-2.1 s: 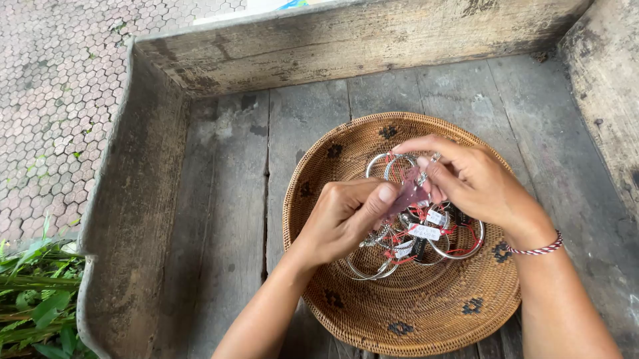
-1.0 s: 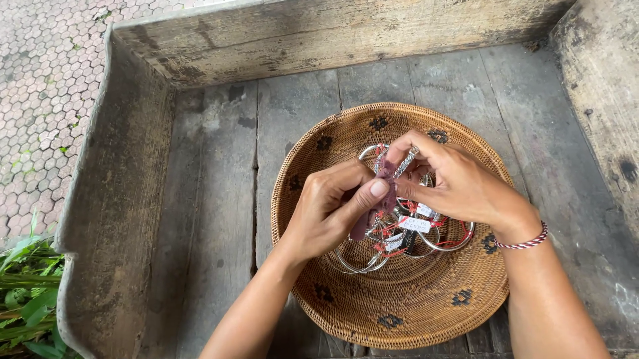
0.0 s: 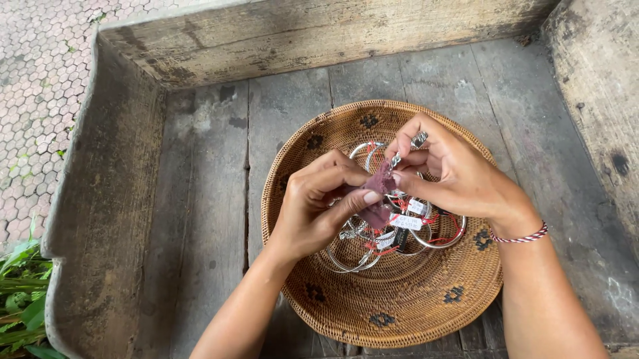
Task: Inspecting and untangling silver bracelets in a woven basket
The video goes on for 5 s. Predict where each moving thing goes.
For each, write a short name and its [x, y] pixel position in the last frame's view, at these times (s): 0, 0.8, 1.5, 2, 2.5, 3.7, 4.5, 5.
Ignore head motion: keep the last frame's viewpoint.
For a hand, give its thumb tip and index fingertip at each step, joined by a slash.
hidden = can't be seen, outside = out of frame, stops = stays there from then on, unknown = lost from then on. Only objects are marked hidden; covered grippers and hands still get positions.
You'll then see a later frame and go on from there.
purple polishing cloth: [378, 192] [383, 196] [347, 175] [344, 176] [344, 162] [367, 170] [369, 170] [371, 158]
braided silver cuff bracelet: [407, 151] [419, 170] [381, 183] [371, 209] [377, 168] [382, 175] stops
left hand: [376, 195]/[377, 191] [376, 194]/[383, 183] [342, 164]/[346, 157] [346, 162]/[351, 152] [335, 159]/[341, 126] [359, 172]/[365, 143] [374, 178]/[376, 159] [357, 176]/[375, 154]
right hand: [394, 176]/[397, 158] [394, 175]/[401, 169] [395, 204]/[365, 164] [395, 212]/[363, 207] [403, 164]/[394, 163] [392, 176]/[391, 189] [392, 189]/[390, 196] [395, 184]/[389, 187]

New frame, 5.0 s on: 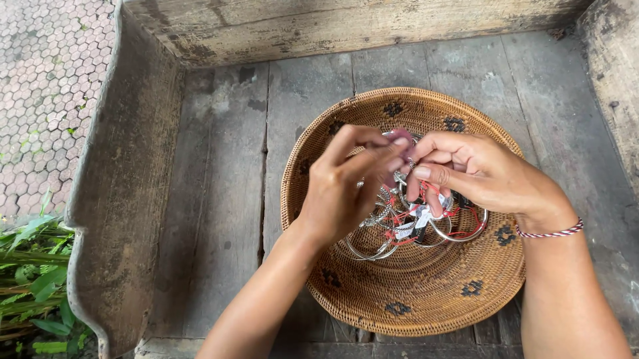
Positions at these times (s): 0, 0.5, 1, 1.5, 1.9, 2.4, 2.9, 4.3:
purple polishing cloth: [398, 145] [375, 147] [369, 141] [396, 151] [369, 160] [384, 145] [374, 157] [389, 163]
braided silver cuff bracelet: [406, 168] [391, 164] [394, 162] [403, 171] [390, 163] [401, 167] [397, 156] [384, 166]
left hand: [381, 163]/[403, 141] [360, 148]/[373, 138] [367, 148]/[373, 139] [398, 164]/[396, 153] [365, 153]/[363, 157] [390, 154]/[390, 148] [370, 146]/[366, 145] [377, 169]/[378, 157]
right hand: [419, 173]/[412, 176] [415, 181]/[393, 184] [420, 180]/[416, 204] [418, 178]/[422, 201] [416, 184]/[415, 206] [417, 177]/[420, 199] [423, 176]/[422, 200] [417, 193]/[406, 205]

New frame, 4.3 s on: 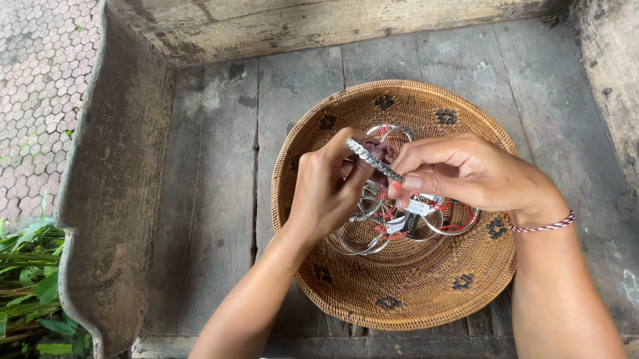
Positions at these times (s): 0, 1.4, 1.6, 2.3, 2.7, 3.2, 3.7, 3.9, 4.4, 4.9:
purple polishing cloth: [379, 158] [374, 163] [379, 151] [363, 155] [357, 134] [319, 104] [374, 139] [372, 157] [371, 161] [372, 147]
braided silver cuff bracelet: [373, 161] [379, 167] [380, 164] [386, 136] [416, 110] [394, 156] [395, 169] [389, 173] [388, 169] [393, 151]
left hand: [368, 164]/[368, 152] [376, 151]/[356, 173] [374, 166]/[365, 163] [372, 145]/[360, 152] [368, 138]/[368, 143] [337, 110]/[315, 117] [393, 157]/[389, 141] [388, 158]/[387, 151] [381, 159]/[387, 149] [373, 153]/[380, 134]
right hand: [406, 187]/[396, 199] [413, 189]/[399, 202] [413, 185]/[405, 196] [424, 151]/[405, 153] [430, 148]/[414, 148] [410, 181]/[398, 190] [406, 187]/[402, 203] [400, 189]/[400, 201] [404, 180]/[396, 192] [410, 171]/[405, 191]

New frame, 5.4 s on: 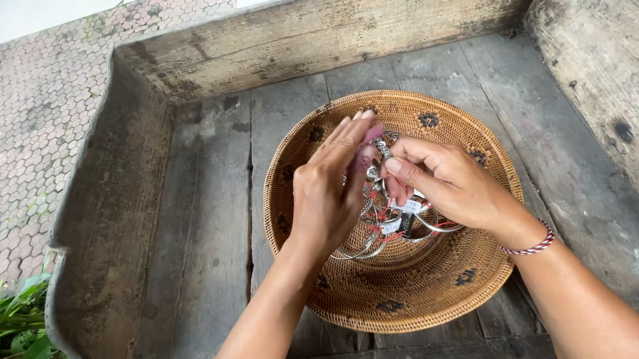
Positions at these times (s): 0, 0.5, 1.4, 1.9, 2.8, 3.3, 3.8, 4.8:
purple polishing cloth: [368, 142] [387, 160] [380, 140] [358, 139] [362, 148] [360, 137] [356, 143] [359, 142]
braided silver cuff bracelet: [381, 149] [385, 147] [391, 145] [375, 132] [369, 150] [369, 139] [366, 142] [368, 150]
left hand: [370, 149]/[374, 114] [383, 166]/[396, 128] [374, 153]/[383, 118] [350, 141]/[356, 119] [356, 148]/[346, 154] [359, 148]/[358, 139] [352, 141]/[354, 145] [352, 145]/[347, 147]
right hand: [394, 161]/[384, 180] [385, 163]/[397, 191] [391, 158]/[398, 188] [396, 153]/[389, 173] [389, 177]/[384, 196] [392, 167]/[386, 186] [387, 168]/[389, 191] [389, 178]/[388, 198]

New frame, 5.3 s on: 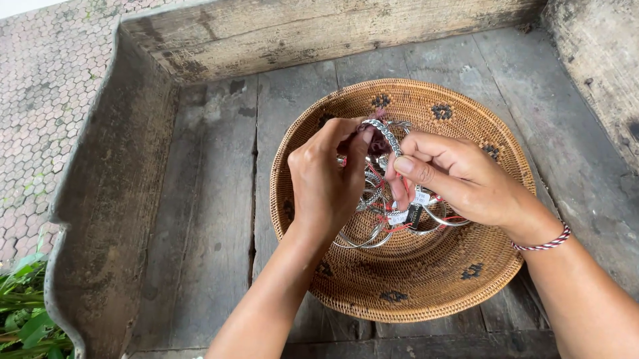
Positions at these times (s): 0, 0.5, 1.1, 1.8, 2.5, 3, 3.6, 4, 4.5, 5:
purple polishing cloth: [374, 138] [374, 139] [368, 141] [375, 146] [371, 138] [407, 145] [394, 145] [352, 120] [382, 144] [397, 148]
braided silver cuff bracelet: [383, 133] [380, 138] [383, 132] [385, 118] [384, 118] [394, 119] [403, 129] [393, 113] [416, 83] [403, 115]
left hand: [365, 131]/[358, 139] [366, 135]/[361, 140] [363, 139]/[362, 139] [382, 148]/[379, 137] [370, 131]/[358, 131] [398, 145]/[396, 139] [392, 148]/[394, 141] [354, 118]/[348, 121] [389, 155]/[374, 144] [396, 147]/[401, 137]
right hand: [398, 166]/[397, 188] [393, 172]/[396, 197] [400, 164]/[395, 183] [406, 155]/[395, 170] [403, 158]/[390, 168] [401, 165]/[386, 159] [391, 167]/[392, 191] [411, 145]/[407, 169] [433, 120]/[420, 131] [411, 143]/[398, 97]

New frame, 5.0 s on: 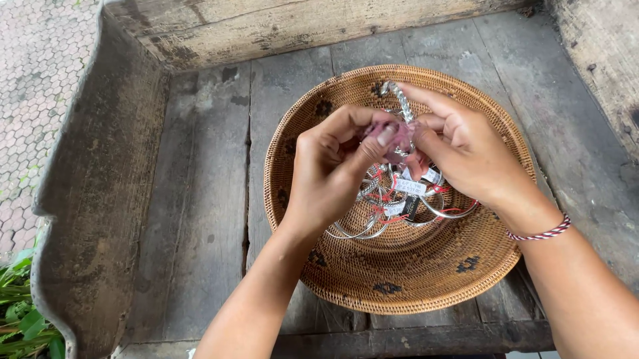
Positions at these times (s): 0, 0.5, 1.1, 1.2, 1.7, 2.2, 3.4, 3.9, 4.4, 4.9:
purple polishing cloth: [393, 137] [413, 150] [424, 157] [422, 168] [420, 171] [422, 171] hidden hidden hidden hidden
braided silver cuff bracelet: [400, 103] [405, 108] [404, 113] [407, 112] [407, 113] [405, 115] [428, 122] [415, 127] [426, 127] hidden
twisted silver bangle with red thread: hidden hidden hidden hidden hidden hidden hidden [338, 157] [346, 105] [367, 107]
left hand: [392, 135]/[397, 125] [413, 152]/[410, 141] [419, 156]/[415, 153] [425, 170]/[417, 147] [420, 170]/[412, 148] [424, 169]/[414, 150] [343, 160]/[341, 165] [306, 152]/[312, 156] [325, 106]/[320, 110] [338, 113]/[322, 118]
right hand: [409, 132]/[396, 84] [408, 140]/[400, 97] [403, 152]/[396, 106] [416, 134]/[401, 102] [419, 132]/[402, 102] [416, 133]/[401, 104] [447, 143]/[433, 123] [412, 142]/[404, 110] [402, 129]/[392, 96] [396, 143]/[386, 108]

